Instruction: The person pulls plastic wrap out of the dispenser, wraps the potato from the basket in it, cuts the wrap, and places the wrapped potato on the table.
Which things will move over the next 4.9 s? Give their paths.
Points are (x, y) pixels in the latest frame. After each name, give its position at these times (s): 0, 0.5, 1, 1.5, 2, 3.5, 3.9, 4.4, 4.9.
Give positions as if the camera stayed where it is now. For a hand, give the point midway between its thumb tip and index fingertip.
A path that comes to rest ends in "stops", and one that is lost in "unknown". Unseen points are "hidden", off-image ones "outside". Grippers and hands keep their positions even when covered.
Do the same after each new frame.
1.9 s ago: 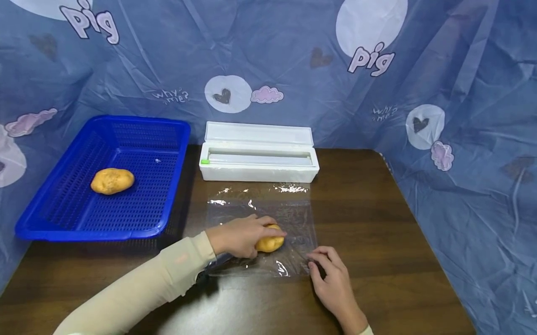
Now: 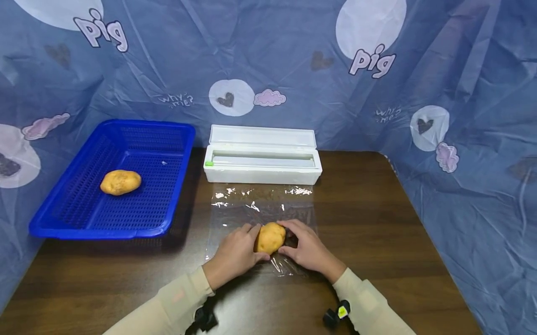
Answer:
clear plastic wrap sheet: (262, 232) (262, 232) (262, 232) (262, 232) (263, 229) (260, 217) stops
left hand: (263, 237) (261, 232) (259, 233) (252, 235) (275, 249) (273, 239) (273, 239) (270, 236) (269, 230)
right hand: (275, 232) (277, 232) (275, 235) (283, 252) (279, 264) (274, 235) (267, 232) (267, 230) (267, 225)

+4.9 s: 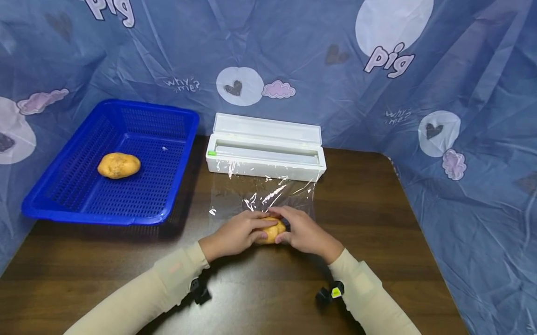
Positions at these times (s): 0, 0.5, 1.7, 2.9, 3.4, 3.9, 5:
yellow potato: (268, 230) (267, 228) (267, 223) (265, 223) (269, 219) (270, 217) (266, 211)
clear plastic wrap sheet: (262, 208) (262, 207) (262, 205) (264, 202) (266, 200) stops
left hand: (271, 226) (269, 220) (267, 221) (267, 215) (266, 205) (268, 218) (263, 207)
right hand: (268, 221) (268, 216) (267, 212) (268, 221) (271, 214) (269, 209) (266, 206)

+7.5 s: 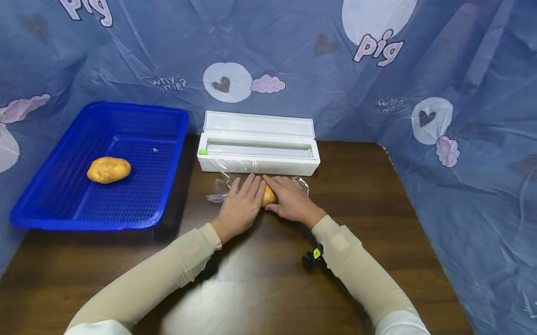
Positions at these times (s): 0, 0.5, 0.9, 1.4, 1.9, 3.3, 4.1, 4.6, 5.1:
left hand: (257, 192) (260, 193) (259, 192) (209, 157) stops
right hand: (263, 190) (261, 189) (261, 163) (218, 159) (217, 161) (239, 160) (264, 162) (285, 163) (310, 164)

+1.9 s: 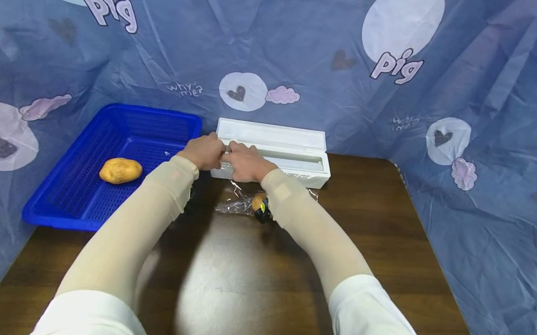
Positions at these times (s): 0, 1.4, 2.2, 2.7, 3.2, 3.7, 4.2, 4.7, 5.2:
clear plastic wrap sheet: (257, 200) (257, 200) (257, 200) (257, 200) (257, 200) (257, 200) (257, 200) (270, 200) (271, 201)
left hand: (220, 164) (217, 164) (218, 164) (219, 163) (220, 164) (222, 160) (241, 166) (272, 203) (271, 201)
right hand: (228, 167) (250, 168) (274, 171) (295, 173) (320, 175) (338, 172) (301, 185) (272, 208) (273, 203)

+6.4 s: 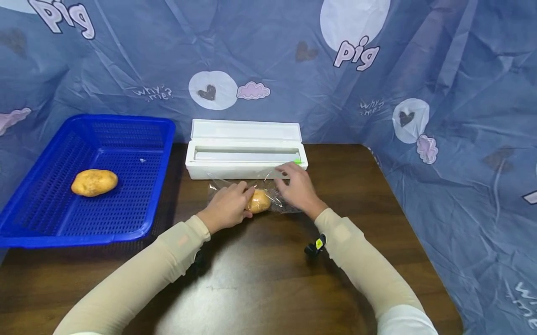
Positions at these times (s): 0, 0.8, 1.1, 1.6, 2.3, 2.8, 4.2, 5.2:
yellow potato: (255, 200) (255, 202) (253, 203) (252, 205) (251, 208) (254, 211) (259, 218) (258, 212)
clear plastic wrap sheet: (255, 195) (256, 197) (255, 197) (254, 199) (251, 202) (253, 205) (259, 215) (257, 210)
left hand: (252, 201) (251, 201) (251, 202) (250, 204) (224, 187) (215, 191) (254, 207) (255, 206)
right hand: (273, 172) (279, 168) (252, 205) (252, 203) (252, 206) (255, 208) (256, 204) (259, 211)

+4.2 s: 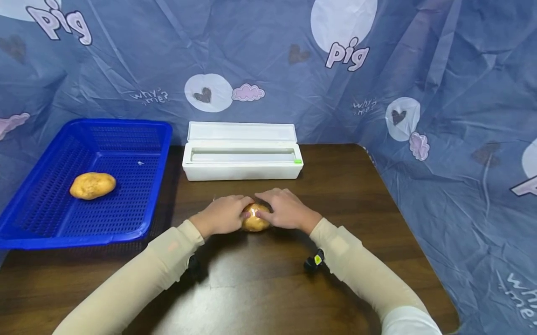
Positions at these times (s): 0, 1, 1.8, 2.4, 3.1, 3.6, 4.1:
left hand: (251, 206) (251, 206) (247, 205) (243, 209) (235, 217) (233, 230) (231, 228)
right hand: (253, 204) (256, 210) (258, 209) (258, 210) (261, 212) (265, 226) (273, 233)

